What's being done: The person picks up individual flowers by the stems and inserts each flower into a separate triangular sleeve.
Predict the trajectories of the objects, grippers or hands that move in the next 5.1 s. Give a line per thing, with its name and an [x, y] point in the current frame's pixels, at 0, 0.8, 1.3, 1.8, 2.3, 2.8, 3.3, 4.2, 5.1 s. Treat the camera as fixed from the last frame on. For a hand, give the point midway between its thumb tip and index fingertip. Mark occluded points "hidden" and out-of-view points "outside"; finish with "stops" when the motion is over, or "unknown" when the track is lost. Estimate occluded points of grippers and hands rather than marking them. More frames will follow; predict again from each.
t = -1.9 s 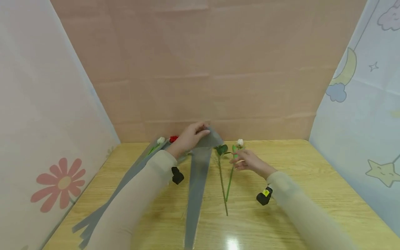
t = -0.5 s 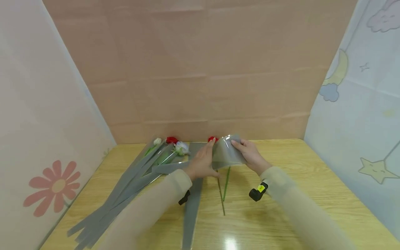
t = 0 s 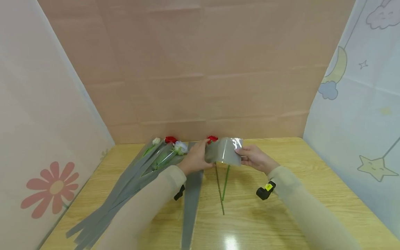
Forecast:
grey triangular plastic sleeve: [216, 152] [217, 151] [213, 145] [217, 149] [212, 143] [212, 145] [212, 145] [213, 147] [213, 149]
left hand: [216, 153] [221, 156] [211, 148] [218, 152] [213, 149] [204, 148] [206, 150] [204, 149] [217, 151]
right hand: [239, 151] [236, 137] [233, 140] [237, 132] [235, 130] [242, 143] [241, 133] [246, 137] [230, 142]

